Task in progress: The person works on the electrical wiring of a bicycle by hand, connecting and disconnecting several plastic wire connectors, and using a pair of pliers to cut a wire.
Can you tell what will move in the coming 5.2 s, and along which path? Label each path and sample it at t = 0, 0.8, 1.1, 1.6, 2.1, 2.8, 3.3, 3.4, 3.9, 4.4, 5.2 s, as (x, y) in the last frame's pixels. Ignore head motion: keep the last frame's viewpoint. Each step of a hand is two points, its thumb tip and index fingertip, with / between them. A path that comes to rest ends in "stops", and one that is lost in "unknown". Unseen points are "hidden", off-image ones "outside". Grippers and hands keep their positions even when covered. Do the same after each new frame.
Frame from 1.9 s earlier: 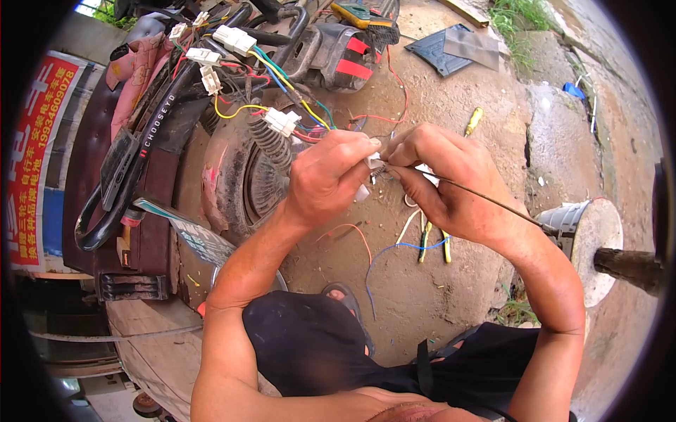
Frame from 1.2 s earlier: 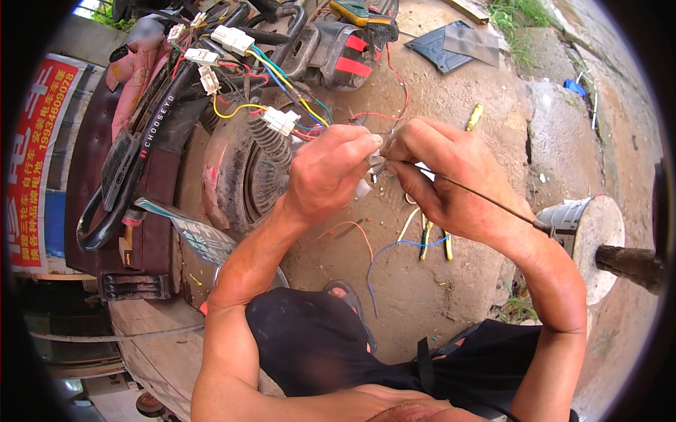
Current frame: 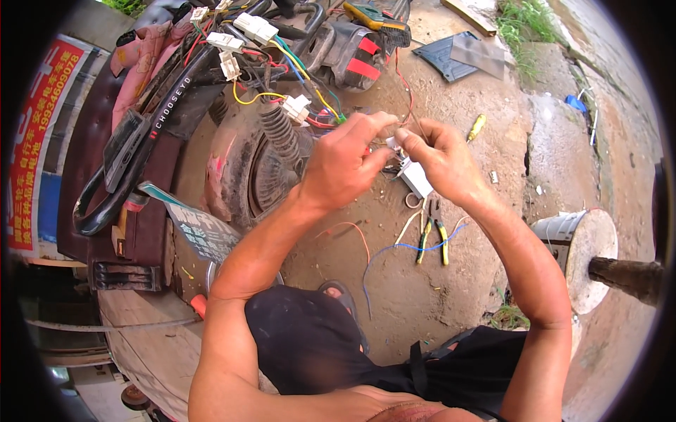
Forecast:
thin metal spoke: (412, 111) (413, 106) (419, 104) (436, 95) (419, 112) (414, 110) (477, 99) (474, 111) (482, 167) (465, 189) (453, 199)
white plastic connector housing: (393, 142) (391, 144) (393, 145) (414, 131) (400, 142) (389, 136) (373, 139) (372, 137) (362, 144) stops
bundle of thin coloured wires: (368, 139) (363, 131) (363, 130) (382, 135) (376, 131) (365, 124) (352, 123) (353, 122) (353, 129) stops
left hand: (386, 145)/(392, 118) (376, 148)/(379, 144) (376, 149)/(377, 147) (403, 173)/(407, 157) (381, 136)/(390, 138) (372, 131)/(377, 132) (351, 126)/(363, 138) (353, 125)/(365, 137) (346, 135)/(361, 138) (341, 136)/(360, 133) (349, 133)/(359, 139)
right hand: (399, 136)/(402, 147) (398, 133)/(396, 157) (400, 132)/(398, 152) (422, 123)/(421, 140) (409, 140)/(409, 158) (400, 141)/(406, 154) (470, 81)/(420, 97) (481, 84)/(431, 104) (416, 161)/(407, 157) (396, 168)/(392, 152) (390, 170)/(386, 151)

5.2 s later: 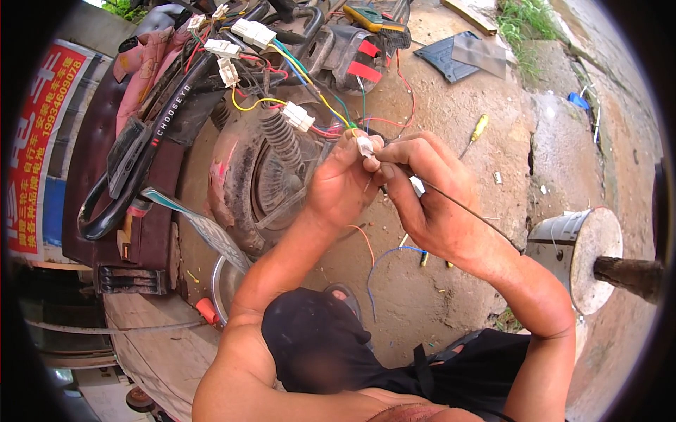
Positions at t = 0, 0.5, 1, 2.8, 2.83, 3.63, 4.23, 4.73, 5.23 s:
thin metal spoke: (454, 202) (453, 208) (447, 219) (438, 238) (438, 238) (447, 233) (469, 207) stops
white plastic connector housing: (364, 146) (365, 148) (365, 151) (365, 156) (365, 156) (367, 157) (373, 162) (380, 160) (381, 160)
right hand: (391, 174)/(386, 155) (390, 177)/(386, 157) (390, 182)/(389, 167) (392, 197)/(389, 178) (392, 197)/(389, 178) (401, 195)/(401, 184) (408, 184)/(408, 172) stops

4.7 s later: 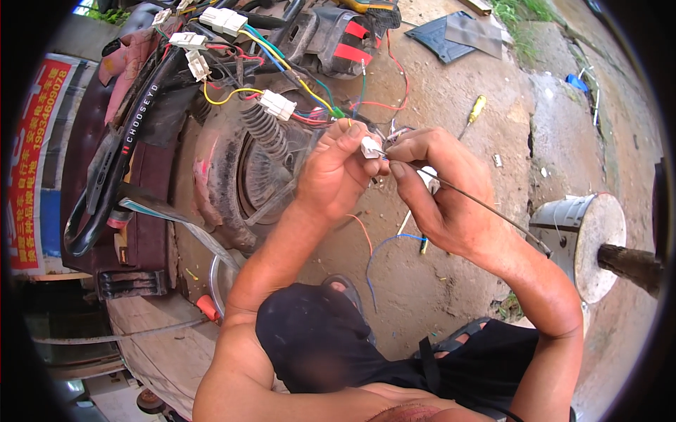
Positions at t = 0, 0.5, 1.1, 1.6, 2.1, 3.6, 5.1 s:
thin metal spoke: (470, 197) (468, 195) (472, 192) (474, 189) (495, 135) (429, 98) (469, 159)
white plastic connector housing: (371, 148) (372, 148) (374, 149) (380, 147) (368, 140) (396, 139) (351, 130)
bundle of thin coloured wires: (349, 122) (350, 123) (350, 123) (354, 123) (345, 120) (367, 131) (341, 117)
left hand: (351, 125)/(360, 132) (351, 127)/(361, 132) (356, 127)/(360, 130) (361, 123)/(363, 130) (348, 122)/(358, 132) (371, 143)/(379, 140) (325, 116)/(355, 118)
right hand: (402, 169)/(403, 162) (399, 171)/(405, 164) (398, 169)/(416, 163) (399, 166)/(418, 156) (429, 132)/(428, 142) (406, 139)/(406, 145) (391, 145)/(387, 145)

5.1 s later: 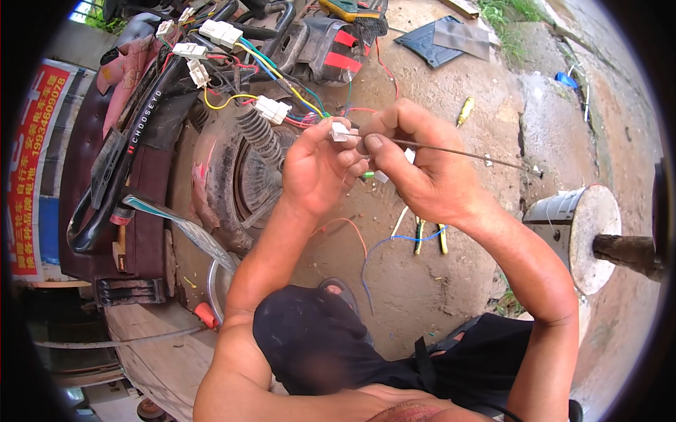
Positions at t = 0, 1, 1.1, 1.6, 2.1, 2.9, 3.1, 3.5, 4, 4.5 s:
thin metal spoke: (449, 151) (448, 156) (448, 160) (448, 159) (449, 159) (446, 162) (418, 142) (431, 162) (444, 162) (453, 150)
white plastic connector housing: (340, 132) (340, 134) (340, 135) (341, 136) (346, 138) (356, 134) (358, 134) (376, 140) (397, 155) (390, 147)
bundle of thin coloured wires: (331, 120) (333, 120) (333, 120) (333, 120) (335, 122) (336, 120) (333, 121) (354, 126) (347, 127) (350, 132)
left hand: (316, 120)/(343, 120) (325, 121)/(347, 123) (325, 121)/(347, 123) (329, 122)/(349, 122) (331, 121)/(350, 123) (340, 125)/(351, 128) (332, 123)/(346, 130) (356, 127)/(365, 135) (336, 121)/(347, 129) (342, 130)/(353, 136)
right hand: (375, 142)/(371, 142) (366, 145)/(373, 143) (366, 145)/(375, 143) (366, 144)/(376, 140) (375, 141)/(390, 139) (376, 148)/(385, 144) (386, 135)/(385, 138) (378, 138)/(383, 140) (395, 157)/(402, 160) (400, 153)/(390, 148)

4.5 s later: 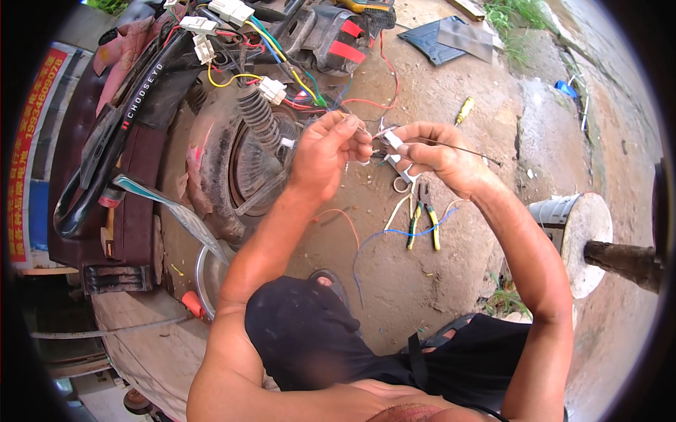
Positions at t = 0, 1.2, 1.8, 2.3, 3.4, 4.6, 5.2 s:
thin metal spoke: (456, 148) (484, 206) (494, 228) (494, 229) (493, 232) (481, 248) (420, 258)
white plastic connector housing: (393, 140) (393, 199) (408, 220) (411, 221) (406, 224) (397, 237) (394, 247)
bundle of thin coloured wires: (354, 122) (350, 131) (352, 137) (353, 136) (351, 137) (354, 135) (355, 144)
left hand: (346, 119)/(356, 127) (354, 139)/(364, 146) (353, 143)/(364, 151) (357, 141)/(365, 150) (355, 142)/(363, 150) (357, 142)/(367, 149) (366, 158)/(372, 157)
right hand: (403, 146)/(393, 141) (412, 203)/(392, 189) (426, 225)/(411, 208) (429, 226)/(411, 212) (425, 228)/(406, 216) (409, 245)/(399, 231) (402, 244)/(399, 235)

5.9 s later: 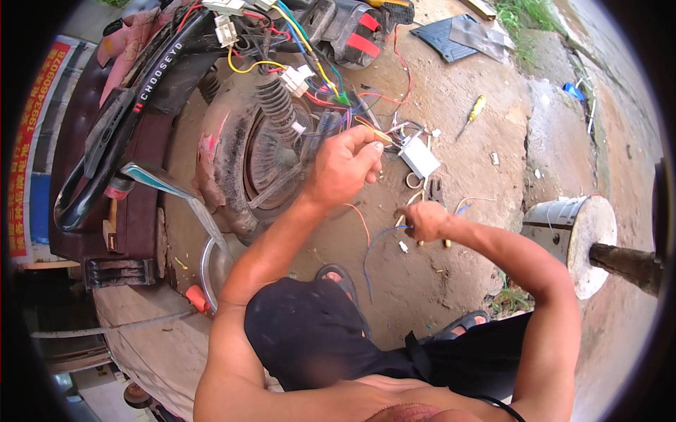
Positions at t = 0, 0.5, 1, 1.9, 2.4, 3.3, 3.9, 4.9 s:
bundle of thin coloured wires: (375, 132) (374, 130) (378, 132) (384, 119) (389, 115) (398, 110) (372, 123) (375, 134)
small white connector with red and yellow wires: hidden hidden outside outside outside outside (216, 8) outside
left hand: (377, 145)/(387, 142) (387, 150)/(393, 137) (383, 156)/(395, 148) (369, 133)/(369, 126) (365, 104)/(361, 92) outside (224, 28)/(243, 5) (211, 6)/outside
right hand: (409, 229)/(404, 219) (384, 137)/(378, 127) (377, 120)/(368, 116) (410, 98)/(403, 106) (400, 99)/(392, 108) (403, 92)/(398, 102) (378, 126)/(372, 131) (381, 138)/(375, 143)

